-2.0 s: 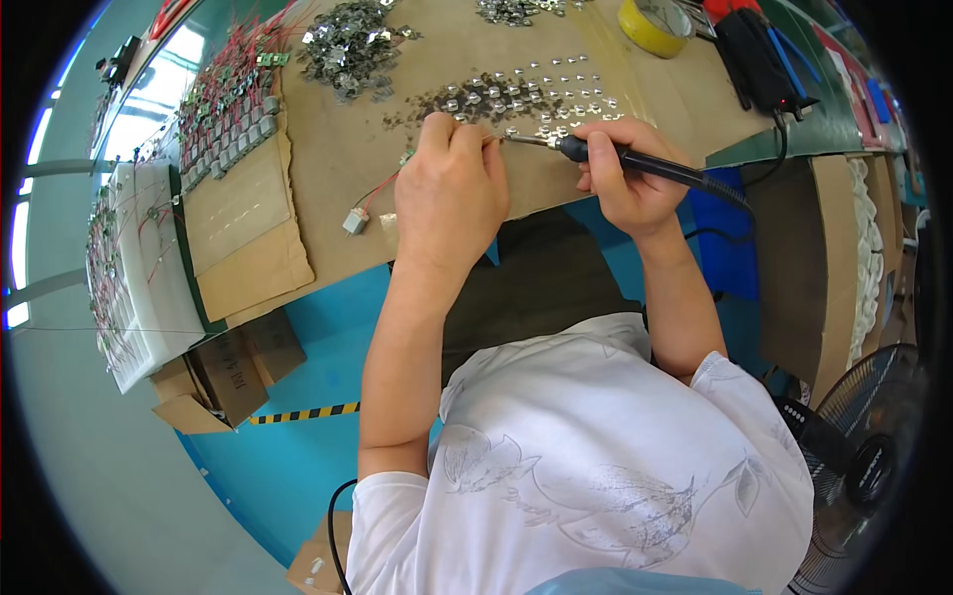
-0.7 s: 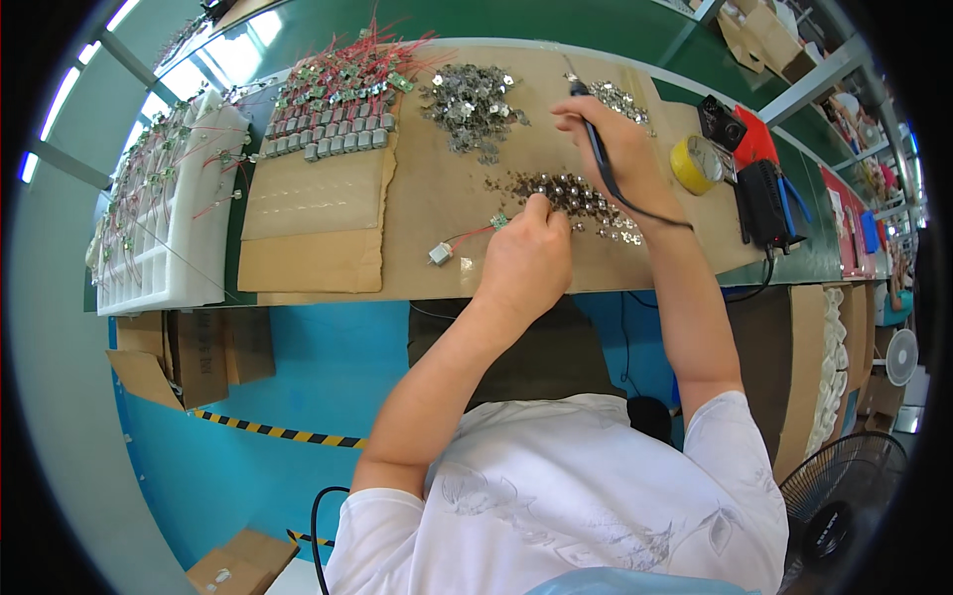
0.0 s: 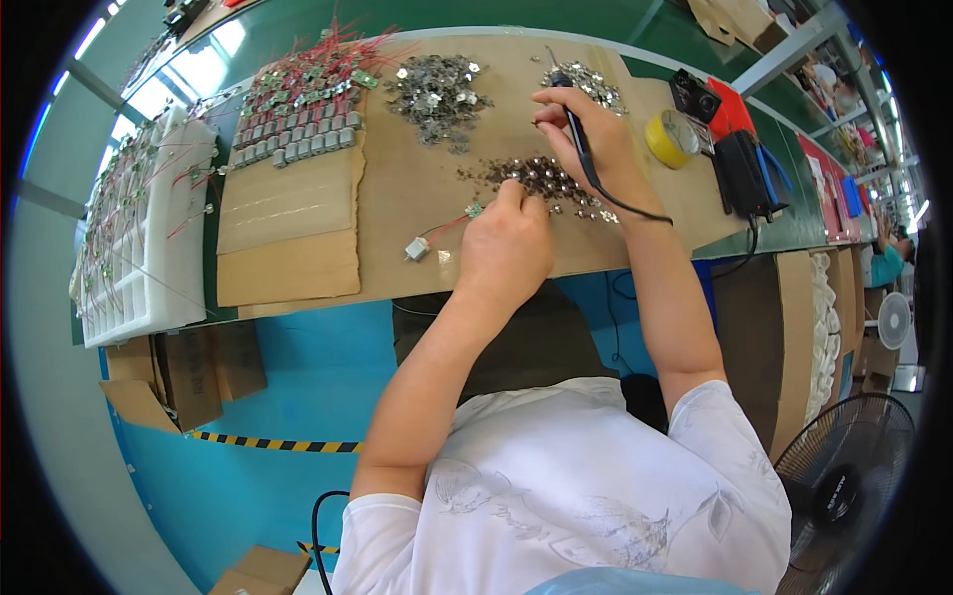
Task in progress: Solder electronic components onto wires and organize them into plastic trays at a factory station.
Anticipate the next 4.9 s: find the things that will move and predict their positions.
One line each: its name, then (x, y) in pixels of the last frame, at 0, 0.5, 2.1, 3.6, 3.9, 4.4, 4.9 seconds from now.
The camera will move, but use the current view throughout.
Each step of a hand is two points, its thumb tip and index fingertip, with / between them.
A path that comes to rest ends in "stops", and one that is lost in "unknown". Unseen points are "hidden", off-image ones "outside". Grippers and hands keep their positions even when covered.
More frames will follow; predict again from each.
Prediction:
black soldering iron: (575, 126) (614, 191) (615, 198) (621, 198) (617, 201) (608, 198) (593, 203)
left hand: (534, 224)/(534, 218) (542, 220)/(537, 217) (129, 261)/(129, 271) (474, 534)/(476, 527) (445, 514)/(438, 504) (420, 501)/(401, 485) (322, 285)/(341, 296)
right hand: (550, 125)/(541, 96) (583, 181)/(589, 157) (581, 181)/(588, 162) (581, 180)/(589, 159) (580, 183)/(589, 166) (574, 187)/(582, 170) (572, 198)/(570, 183)

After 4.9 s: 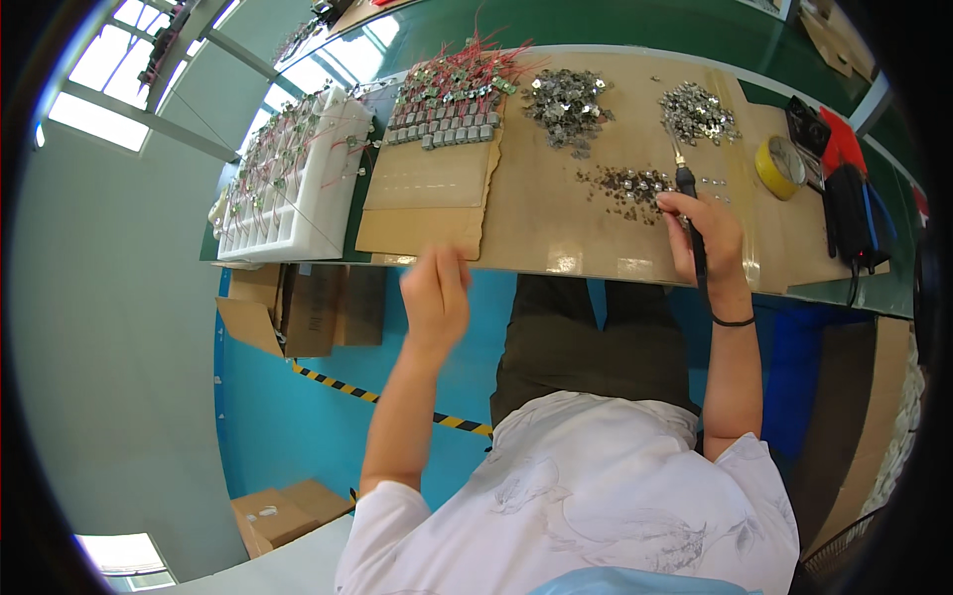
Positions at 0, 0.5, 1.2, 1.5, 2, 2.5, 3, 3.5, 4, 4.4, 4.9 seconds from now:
black soldering iron: (692, 217) (681, 225) (687, 217) (687, 221) (675, 219) (693, 219) (727, 256) (719, 262) stops
small motor with red wires and circuit board: hidden hidden (449, 143) (559, 231) stops
thin solder wire: hidden hidden hidden hidden (585, 149) (612, 148) (624, 178) (638, 208) (640, 212) stops
left hand: (448, 245)/(463, 259) (427, 139)/(418, 147) (446, 159)/(447, 145) (551, 242)/(553, 220) (588, 156)/(583, 153) (610, 141)/(607, 143) (621, 178)/(614, 177) (630, 207)/(623, 203) stops
right hand: (676, 211)/(671, 194) (669, 219)/(655, 200) (676, 207)/(665, 189) (673, 213)/(663, 191) (662, 215)/(652, 194) (674, 210)/(669, 185) (708, 244)/(711, 225) (702, 245)/(701, 235) stops

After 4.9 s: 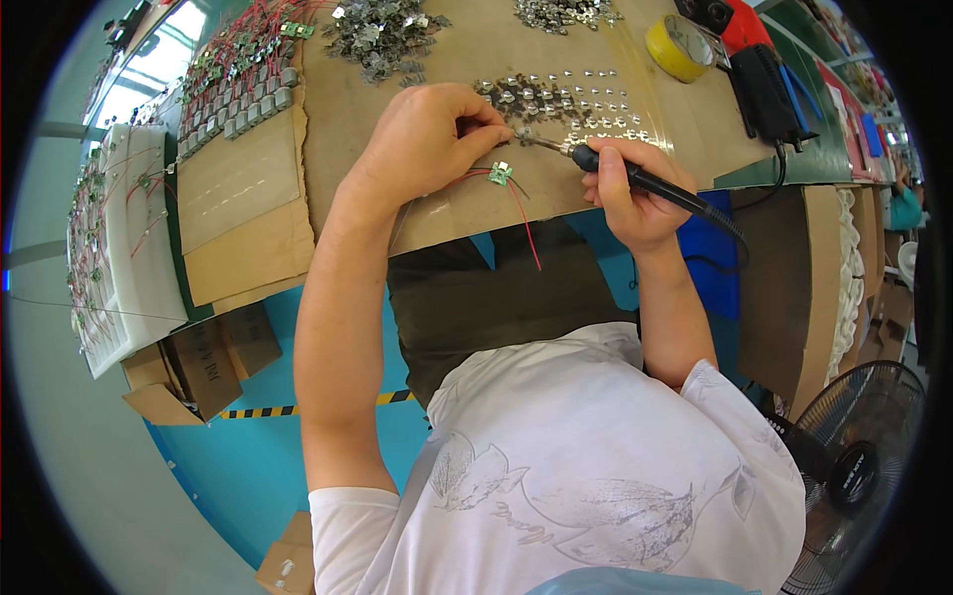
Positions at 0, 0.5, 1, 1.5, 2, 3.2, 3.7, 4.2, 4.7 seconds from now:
black soldering iron: (628, 173) (639, 175) (566, 199) (583, 160) (548, 185) (623, 180) (623, 182) (622, 182) (636, 178)
thin solder wire: (514, 134) (503, 109) (466, 87) hidden hidden hidden hidden hidden hidden
left hand: (504, 131)/(492, 124) (495, 110)/(483, 110) (456, 82)/(477, 85) (515, 162)/(516, 143) (494, 130)/(487, 122) stops
right hand: (600, 153)/(596, 144) (605, 156)/(603, 133) (538, 190)/(534, 167) (536, 159)/(542, 125) (517, 181)/(515, 140) (596, 161)/(593, 149) (594, 161)/(591, 150) (594, 161)/(591, 149) (607, 159)/(602, 142)

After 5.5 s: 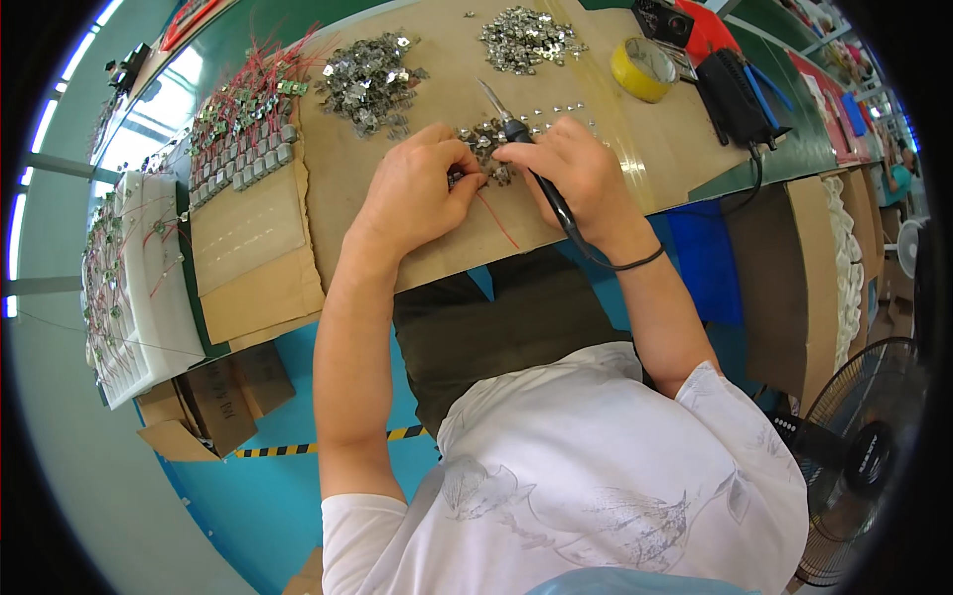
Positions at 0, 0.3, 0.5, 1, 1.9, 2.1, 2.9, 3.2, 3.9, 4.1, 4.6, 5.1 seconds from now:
black soldering iron: (536, 174) (539, 173) (535, 173) (543, 180) (538, 182) (550, 175) (599, 171) (623, 192) stops
left hand: (474, 178)/(466, 173) (476, 176)/(467, 171) (474, 178)/(465, 174) (474, 178)/(465, 173) (473, 177)/(465, 172) (462, 178)/(451, 171) (497, 172)/(488, 170) (494, 173)/(488, 174) (496, 186)/(495, 187) stops
right hand: (533, 168)/(506, 151) (532, 164)/(508, 146) (527, 166)/(503, 148) (529, 169)/(510, 153) (527, 174)/(507, 160) (534, 170)/(514, 151) (562, 165)/(564, 128) (599, 177)/(594, 166) (588, 180)/(582, 175) stops

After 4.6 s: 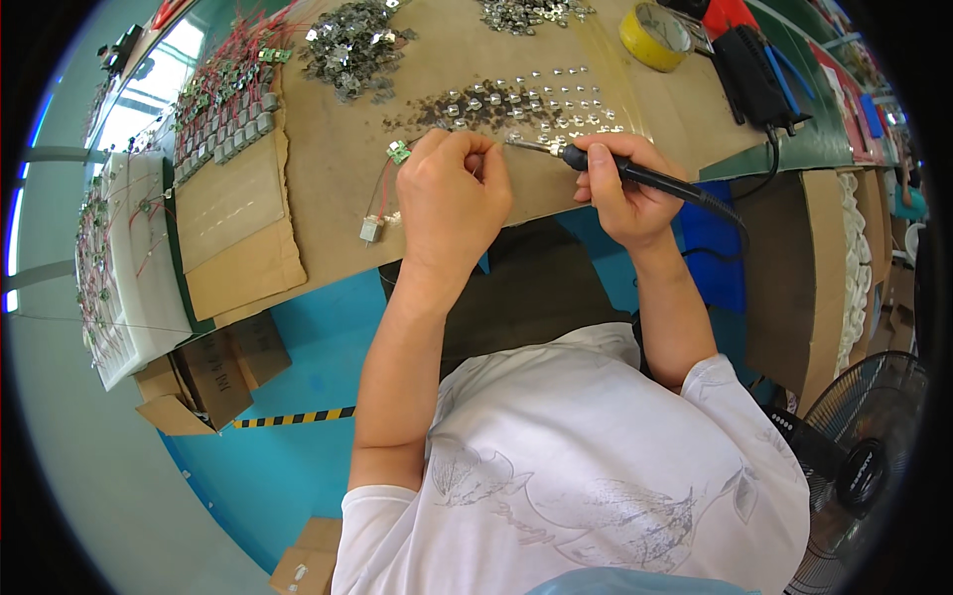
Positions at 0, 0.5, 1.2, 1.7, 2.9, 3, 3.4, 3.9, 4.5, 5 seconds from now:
black soldering iron: (619, 168) (622, 164) (624, 166) (629, 163) (621, 163) (621, 163) (617, 162) (616, 164) (618, 165) (693, 112)
thin solder wire: (500, 143) (503, 141) (501, 140) (468, 170) (493, 162) (494, 163) (493, 156) (496, 157) (496, 154) hidden
left hand: (492, 149)/(486, 150) (489, 151)/(488, 153) (494, 143)/(489, 143) (463, 178)/(457, 160) (484, 156)/(478, 152) (484, 158)/(479, 153) (491, 155)/(484, 152) (491, 154)/(486, 150) (492, 151)/(487, 146) (498, 156)/(494, 149)
right hand: (588, 149)/(582, 143) (593, 144)/(585, 137) (595, 146)/(585, 139) (601, 141)/(590, 132) (588, 144)/(582, 140) (588, 145)/(581, 141) (586, 145)/(581, 139) (586, 146)/(581, 140) (589, 146)/(582, 139) (665, 76)/(672, 49)

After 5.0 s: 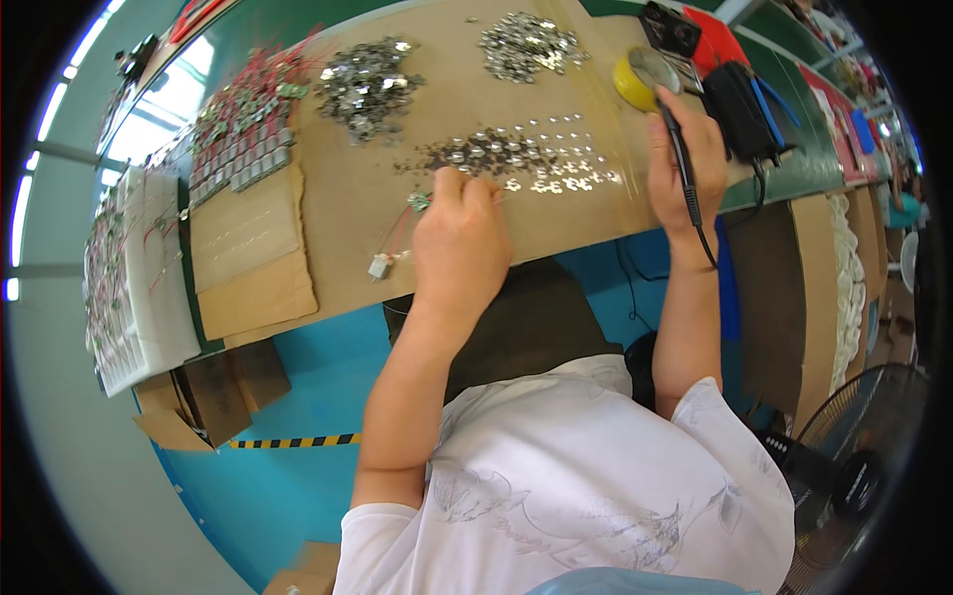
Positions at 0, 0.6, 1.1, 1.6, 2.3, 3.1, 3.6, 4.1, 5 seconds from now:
black soldering iron: (681, 155) (444, 86) (438, 88) (495, 78) (595, 155) (603, 156) (605, 155) (565, 161) (726, 121)
small motor with red wires and circuit board: (380, 266) (393, 256) (409, 244) (405, 247) (241, 333) (129, 410) hidden hidden hidden
thin solder wire: hidden hidden hidden hidden (446, 189) (123, 393) (117, 337) (341, 286) (375, 258)
left hand: (497, 200)/(493, 194) (506, 193)/(499, 190) (516, 206)/(505, 188) (510, 206)/(506, 184) (450, 208)/(429, 193) (104, 391)/(108, 390) (120, 351)/(126, 357) (328, 269)/(341, 285) (387, 233)/(377, 265)
right hand: (654, 121)/(662, 94) (431, 86)/(401, 76) (418, 99)/(394, 74) (467, 84)/(445, 53) (548, 150)/(554, 119) (548, 142)/(559, 109) (554, 146)/(564, 118) (527, 156)/(524, 129) (701, 96)/(700, 73)

